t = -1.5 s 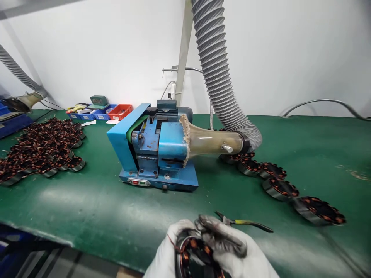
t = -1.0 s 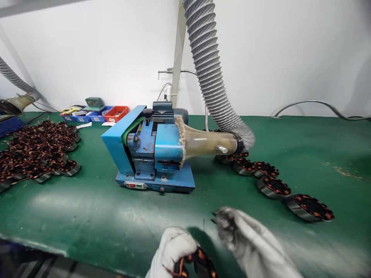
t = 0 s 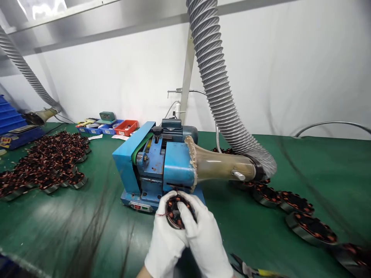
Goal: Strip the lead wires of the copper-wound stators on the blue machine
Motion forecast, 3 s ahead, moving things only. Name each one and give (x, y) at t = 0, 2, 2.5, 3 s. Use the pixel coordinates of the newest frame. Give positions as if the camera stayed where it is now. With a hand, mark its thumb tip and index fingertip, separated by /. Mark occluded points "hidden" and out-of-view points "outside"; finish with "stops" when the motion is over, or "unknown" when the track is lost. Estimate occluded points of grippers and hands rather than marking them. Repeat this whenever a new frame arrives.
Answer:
copper-wound stator: (180, 212) hidden outside (184, 234)
right hand: (181, 202)/(174, 196) (239, 257)/(221, 237) (188, 240)/(187, 234) (179, 221)/(176, 210)

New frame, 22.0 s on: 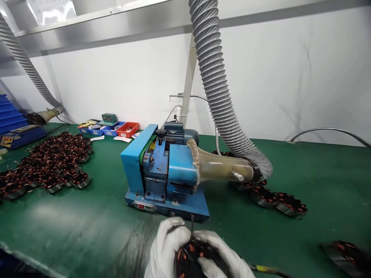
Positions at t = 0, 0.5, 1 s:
copper-wound stator: hidden (197, 275) (191, 245)

